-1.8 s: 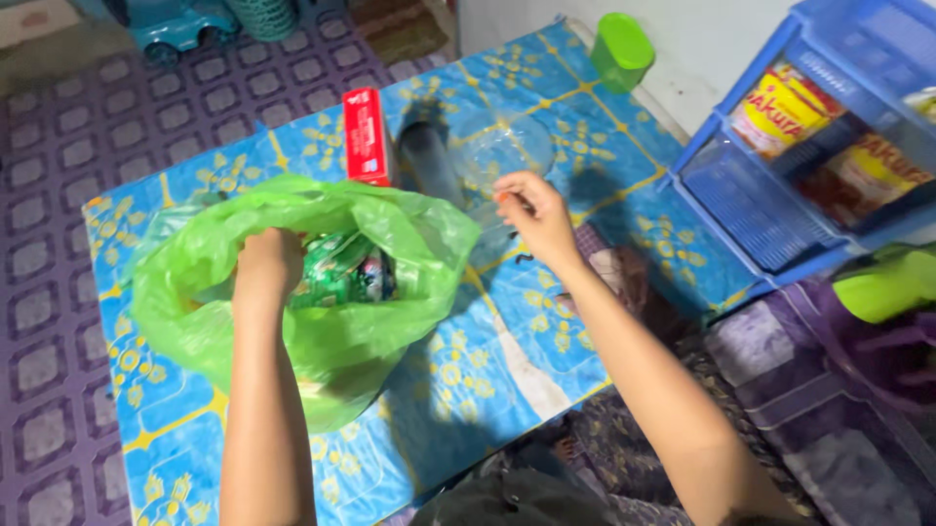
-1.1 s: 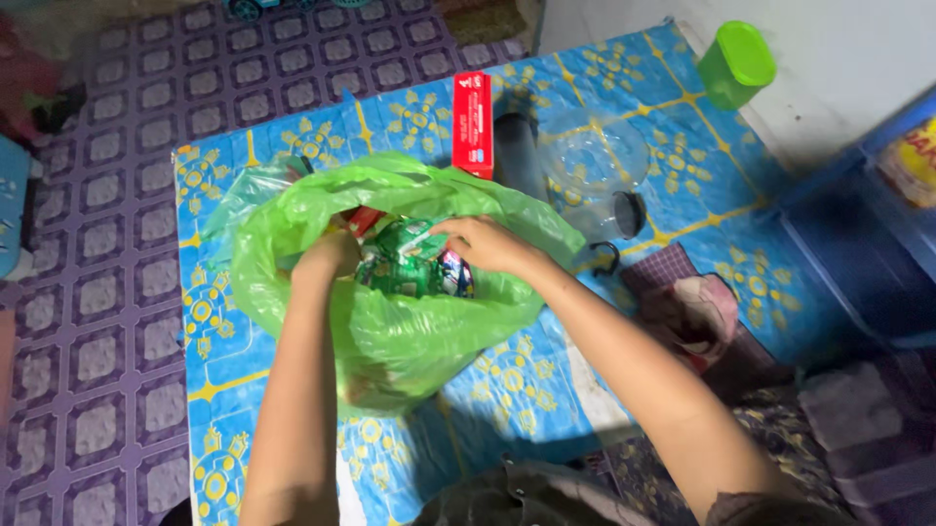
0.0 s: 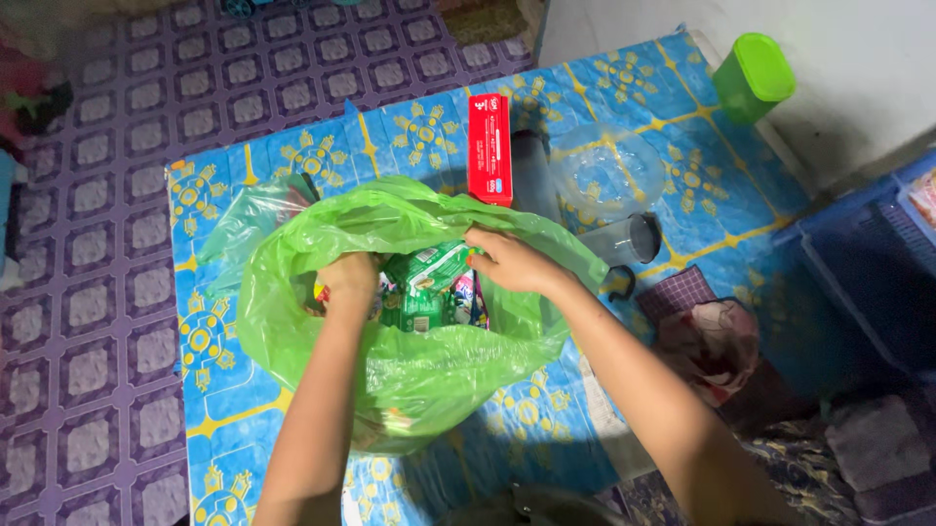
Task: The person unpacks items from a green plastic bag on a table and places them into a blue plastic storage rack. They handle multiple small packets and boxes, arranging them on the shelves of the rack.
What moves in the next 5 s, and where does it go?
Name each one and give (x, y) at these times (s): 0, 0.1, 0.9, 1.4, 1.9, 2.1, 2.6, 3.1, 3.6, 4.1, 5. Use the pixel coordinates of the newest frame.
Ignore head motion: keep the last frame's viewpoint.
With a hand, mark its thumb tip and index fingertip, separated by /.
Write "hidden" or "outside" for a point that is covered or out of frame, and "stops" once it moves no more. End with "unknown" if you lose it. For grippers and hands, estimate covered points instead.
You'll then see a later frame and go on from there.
green plastic bag: (409, 314) (410, 315) (449, 255) (449, 255) (449, 255) (449, 255) (449, 255) (449, 255) (449, 255) (449, 255) (386, 309)
yellow Sakura noodle packet: (325, 294) (326, 289) (666, 264) (919, 334) outside outside outside outside outside stops
left hand: (378, 248)/(355, 231) (372, 254)/(365, 242) (634, 260)/(644, 244) (883, 318)/(910, 271) outside outside outside outside outside (733, 239)/(738, 221) (430, 284)/(425, 276)
right hand: (470, 262)/(462, 236) (472, 260)/(461, 233) (660, 273)/(666, 254) (913, 357)/outside outside outside outside outside outside (894, 293)/(924, 280) (502, 274)/(489, 238)

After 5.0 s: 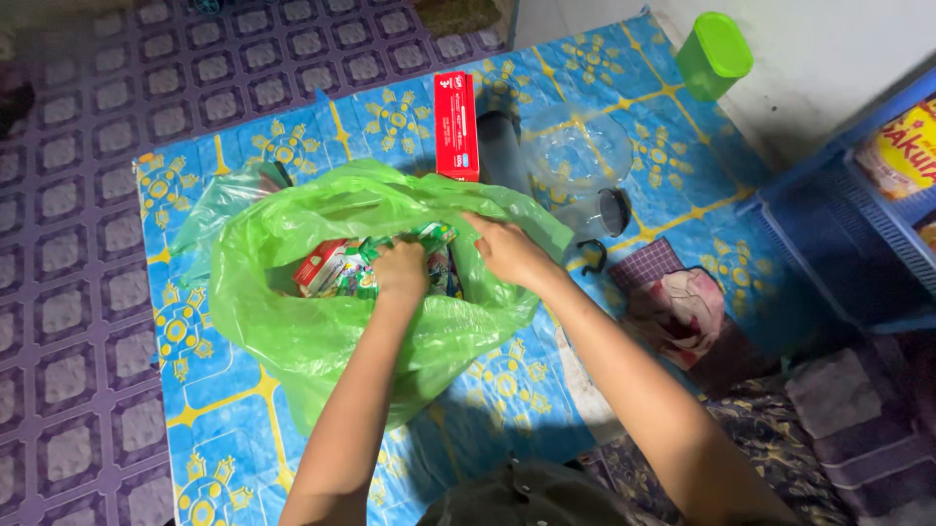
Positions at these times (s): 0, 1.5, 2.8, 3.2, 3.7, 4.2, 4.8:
green plastic bag: (373, 292) (359, 275) stops
green Sakura noodle packet: (417, 251) (670, 253) hidden hidden hidden hidden (832, 195)
left hand: (414, 262)/(409, 255) (630, 264)/(632, 244) (684, 253)/(684, 245) (677, 257)/(678, 249) (674, 261)/(677, 251) (656, 246)/(660, 235) (410, 269)/(403, 258)
right hand: (482, 245)/(468, 212) (710, 249)/(703, 231) (842, 229)/(858, 227) (847, 221)/(862, 220) (845, 225)/(860, 226) (780, 230)/(804, 223) (508, 222)/(498, 212)

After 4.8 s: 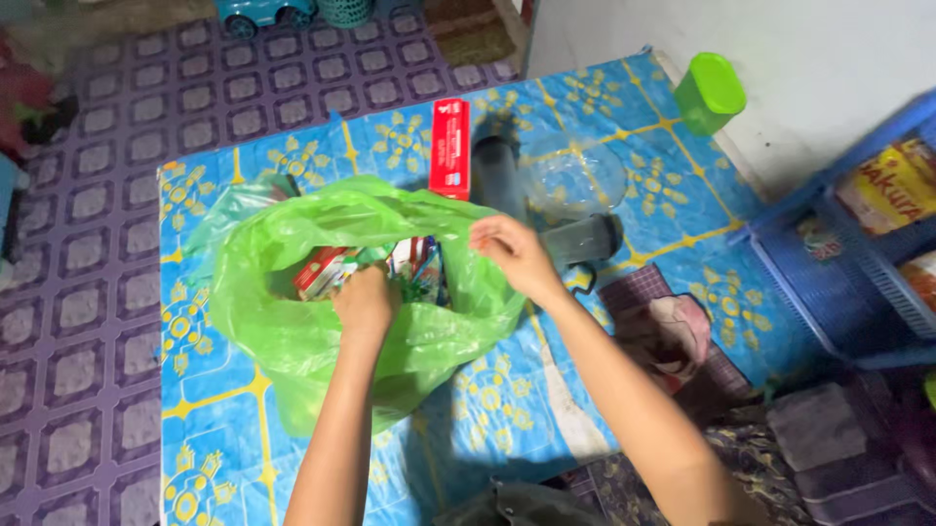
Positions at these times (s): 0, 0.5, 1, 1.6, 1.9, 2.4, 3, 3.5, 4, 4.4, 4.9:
green plastic bag: (366, 300) (388, 299) (395, 295) (385, 293) (383, 292) (374, 290) (347, 282) stops
green Sakura noodle packet: (383, 275) (396, 290) (408, 288) (411, 287) (414, 288) (410, 283) (491, 265) (665, 293) (794, 324) (819, 280) hidden
left hand: (389, 284)/(383, 273) (401, 331)/(360, 266) (398, 318)/(409, 269) (395, 313)/(413, 277) (394, 310)/(407, 271) (397, 300)/(405, 268) (449, 268)/(473, 245) (593, 316)/(630, 297) (694, 348)/(711, 334) (696, 320)/(706, 307) (700, 303)/(704, 293)
right hand: (483, 243)/(475, 232) (474, 318)/(433, 261) (448, 308)/(446, 274) (465, 305)/(455, 274) (467, 306)/(461, 274) (475, 303)/(470, 269) (532, 254)/(519, 252) (680, 302)/(664, 286) (799, 336)/(797, 336) (835, 293)/(840, 285) (822, 265)/(846, 262)

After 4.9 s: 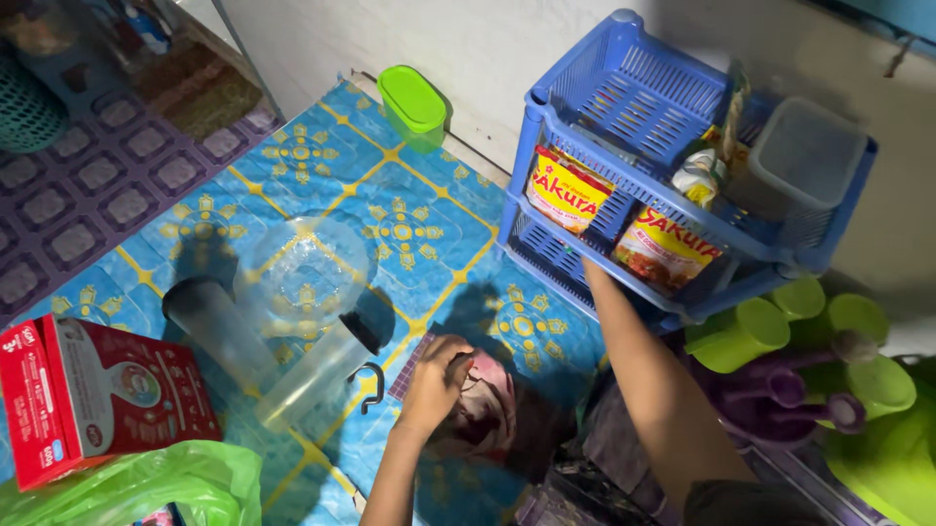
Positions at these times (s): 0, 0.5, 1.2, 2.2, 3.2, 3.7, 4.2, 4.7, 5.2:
green plastic bag: (146, 489) (146, 489) (146, 489) (146, 489) outside outside stops
green Sakura noodle packet: outside outside outside outside outside (279, 496) (411, 435) (503, 364) (565, 266)
left hand: (469, 362)/(467, 349) (471, 366)/(471, 353) (472, 402)/(473, 384) outside/(77, 512) (174, 493)/(181, 466) outside (381, 417)/(374, 381) (473, 372)/(462, 341) (479, 329)/(475, 310)
right hand: (587, 224)/(605, 210) (585, 224)/(604, 212) (562, 272)/(580, 252) (233, 439)/(218, 434) (263, 449)/(247, 446) (354, 407)/(345, 392) (472, 392)/(461, 371) (540, 362)/(533, 348) (586, 264)/(584, 264)

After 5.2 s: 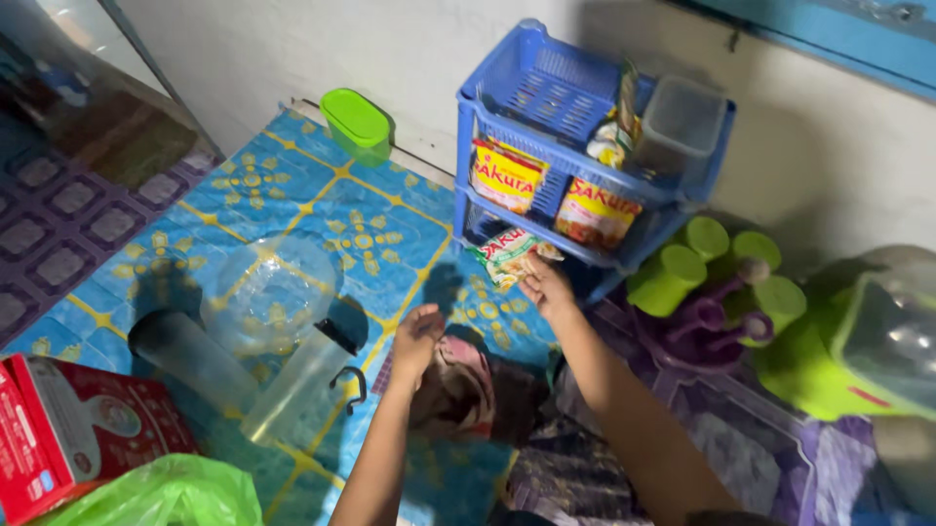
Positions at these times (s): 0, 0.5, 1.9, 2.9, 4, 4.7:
green plastic bag: (154, 494) (154, 494) (154, 494) (184, 519) (185, 510) (196, 502)
green Sakura noodle packet: (512, 256) (498, 235) (502, 218) stops
left hand: (442, 323)/(436, 306) (427, 313)/(427, 298) (276, 418)/(273, 409) outside outside outside
right hand: (531, 253)/(529, 253) (529, 226)/(534, 224) (386, 293)/(386, 274) (145, 490)/(81, 466) outside outside

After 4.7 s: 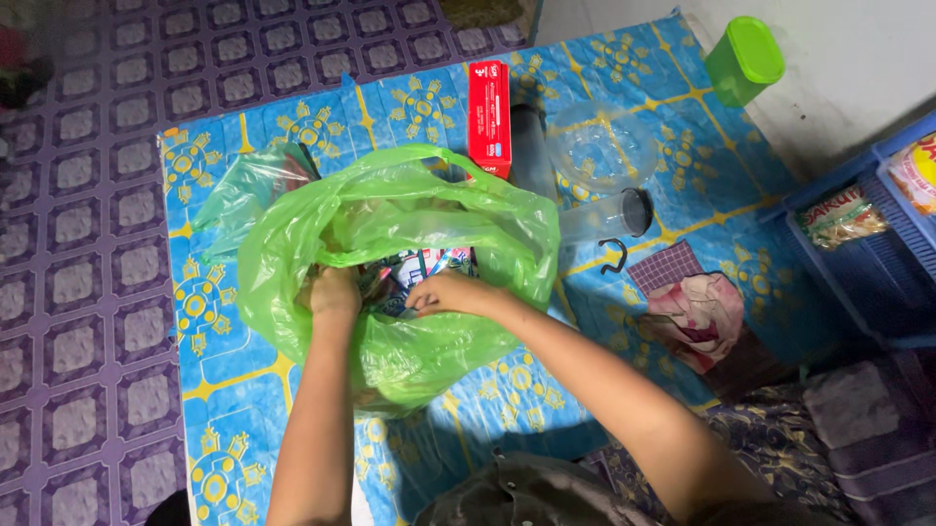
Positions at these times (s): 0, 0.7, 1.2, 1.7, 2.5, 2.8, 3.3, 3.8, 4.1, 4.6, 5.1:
green plastic bag: (402, 270) (407, 275) (400, 283) (369, 274) (423, 244) stops
green Sakura noodle packet: hidden (361, 232) (450, 260) (610, 257) (757, 335) (800, 338) (833, 285) (800, 243) (797, 242) (796, 237) (818, 228)
left hand: (348, 278)/(346, 274) (359, 263)/(357, 226) (381, 256)/(388, 233) (479, 267)/(477, 262) (736, 325)/(749, 304) (775, 323)/(786, 311) (800, 274)/(798, 241) (727, 260)/(731, 243) (733, 251)/(738, 238) (729, 257)/(734, 246) (734, 258)/(742, 245)
right hand: (420, 314)/(411, 303) (382, 310)/(390, 323) (463, 255)/(479, 249) (654, 243)/(664, 229) (801, 342)/(797, 327) (871, 333)/(844, 333) (832, 294)/(823, 298) (827, 246)/(824, 248) (819, 251)/(814, 257) (816, 243)/(821, 251) (842, 246)/(859, 255)

